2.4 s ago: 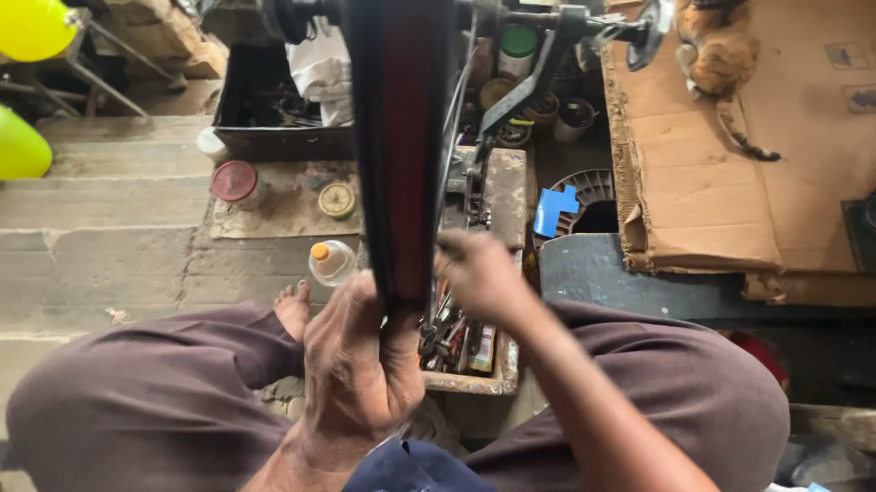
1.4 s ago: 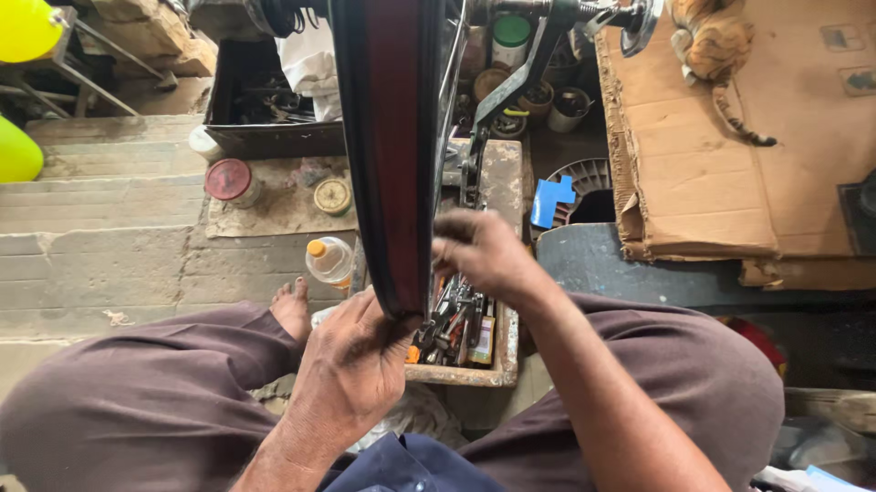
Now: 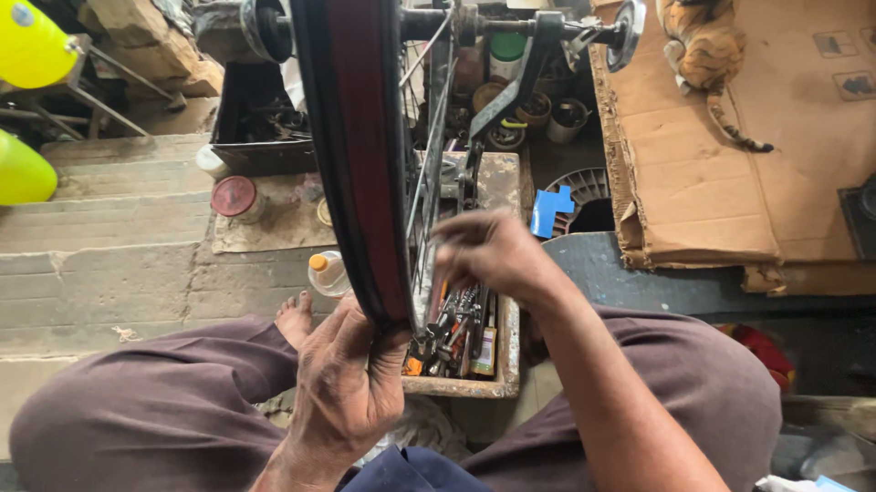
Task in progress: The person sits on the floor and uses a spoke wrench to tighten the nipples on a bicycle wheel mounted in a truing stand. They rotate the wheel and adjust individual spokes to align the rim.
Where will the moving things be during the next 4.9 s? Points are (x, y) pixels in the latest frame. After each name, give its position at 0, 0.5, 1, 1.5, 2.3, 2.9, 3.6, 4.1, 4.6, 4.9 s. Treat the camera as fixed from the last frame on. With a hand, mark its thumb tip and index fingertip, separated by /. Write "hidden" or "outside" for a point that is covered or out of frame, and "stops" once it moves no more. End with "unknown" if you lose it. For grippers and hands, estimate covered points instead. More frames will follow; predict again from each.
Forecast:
bicycle wheel with black rim and red rim tape: (367, 157) (379, 158) (351, 210) (357, 231) (362, 146) (344, 155) (346, 154) (338, 156) (317, 161) (309, 157)
round metal spoke wrench: hidden hidden (357, 317) hidden hidden (427, 264) hidden hidden hidden hidden
left hand: (406, 317)/(409, 300) (399, 324)/(403, 302) (341, 268)/(335, 227) (358, 275)/(315, 195) (394, 235)/(389, 232) (416, 252)/(430, 252) (448, 278)/(441, 270) (437, 288)/(422, 277) (384, 268)/(398, 241) (415, 279)/(427, 257)
right hand: (439, 249)/(432, 232) (430, 261)/(424, 253) (400, 307)/(400, 303) (412, 302)/(409, 297) (442, 258)/(433, 247) (426, 270)/(433, 262) (429, 223)/(436, 215) (421, 222)/(426, 211) (433, 206)/(433, 200) (435, 208)/(435, 201)

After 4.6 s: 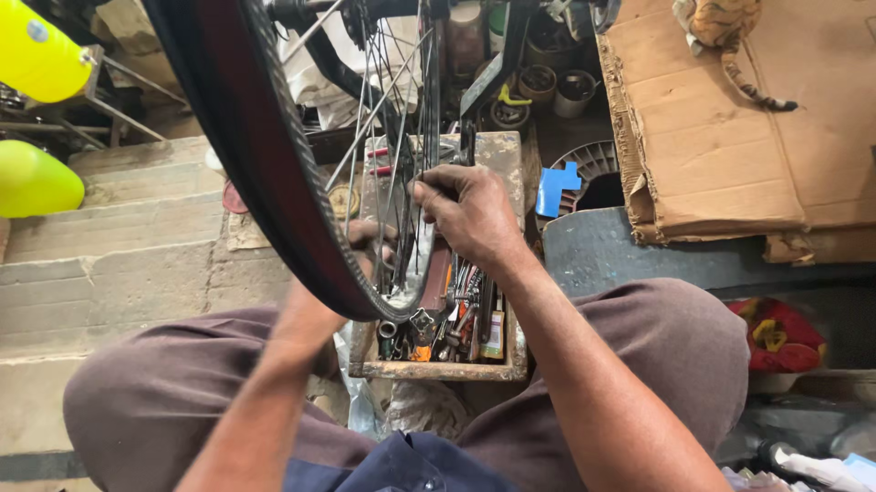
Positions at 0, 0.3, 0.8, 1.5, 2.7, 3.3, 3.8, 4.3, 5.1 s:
bicycle wheel with black rim and red rim tape: (294, 150) (287, 147) (282, 139) (298, 146) (335, 133) (372, 104) (274, 157) (392, 146) (370, 147)
round metal spoke wrench: hidden hidden hidden hidden hidden hidden (470, 187) (489, 180) (444, 235)
left hand: (370, 256)/(383, 228) (404, 265)/(416, 242) (423, 277)/(419, 257) (418, 286)/(396, 261) (403, 275)/(411, 245) (371, 241)/(381, 235) (203, 136)/(218, 179) (384, 351)/(377, 325) (379, 328)/(370, 299)
right hand: (414, 190)/(416, 183) (415, 191)/(417, 185) (410, 190)/(411, 186) (429, 157)/(434, 181) (414, 199)/(417, 190) (422, 264)/(415, 242) (466, 189)/(461, 177) (491, 175)/(492, 151) (443, 233)/(446, 221)

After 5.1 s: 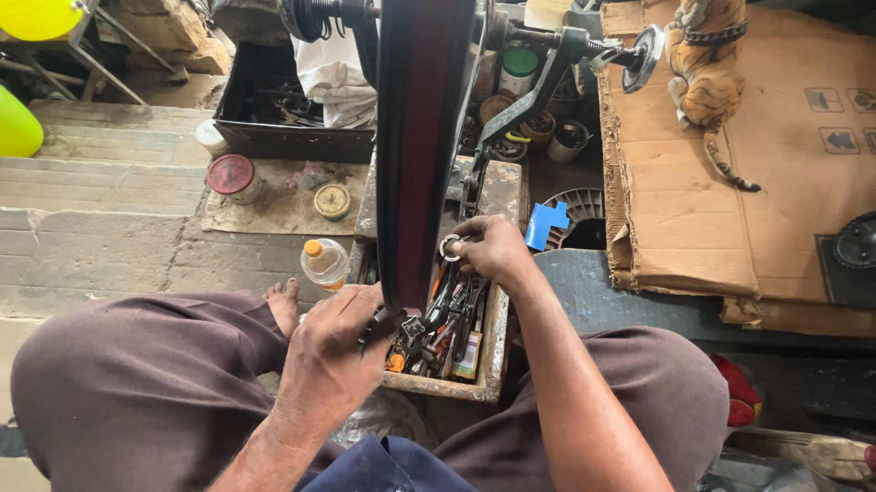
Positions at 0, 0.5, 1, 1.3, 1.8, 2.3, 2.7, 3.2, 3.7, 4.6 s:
bicycle wheel with black rim and red rim tape: (419, 150) (421, 153) (412, 152) (418, 150) (427, 154) (440, 151) (442, 157) (363, 153) (372, 147) (384, 109)
round metal spoke wrench: (450, 247) (451, 246) (450, 246) (450, 247) (451, 231) (427, 241) (424, 251) (476, 219) (433, 246) hidden
left hand: (396, 323)/(391, 294) (413, 327)/(406, 296) (408, 303)/(407, 287) (403, 242)/(372, 199) (408, 200)/(382, 164) (406, 127)/(392, 89) (397, 130)/(390, 86) (427, 196)/(433, 208) (443, 208)/(436, 202) (445, 221)/(433, 203)
right hand: (451, 246)/(453, 234) (452, 246)/(453, 233) (450, 245)/(451, 232) (451, 245)/(452, 234) (450, 225)/(447, 215) (425, 242)/(425, 242) (418, 252)/(435, 247) (470, 228)/(467, 207) (423, 243)/(419, 245) (430, 228)/(435, 236)

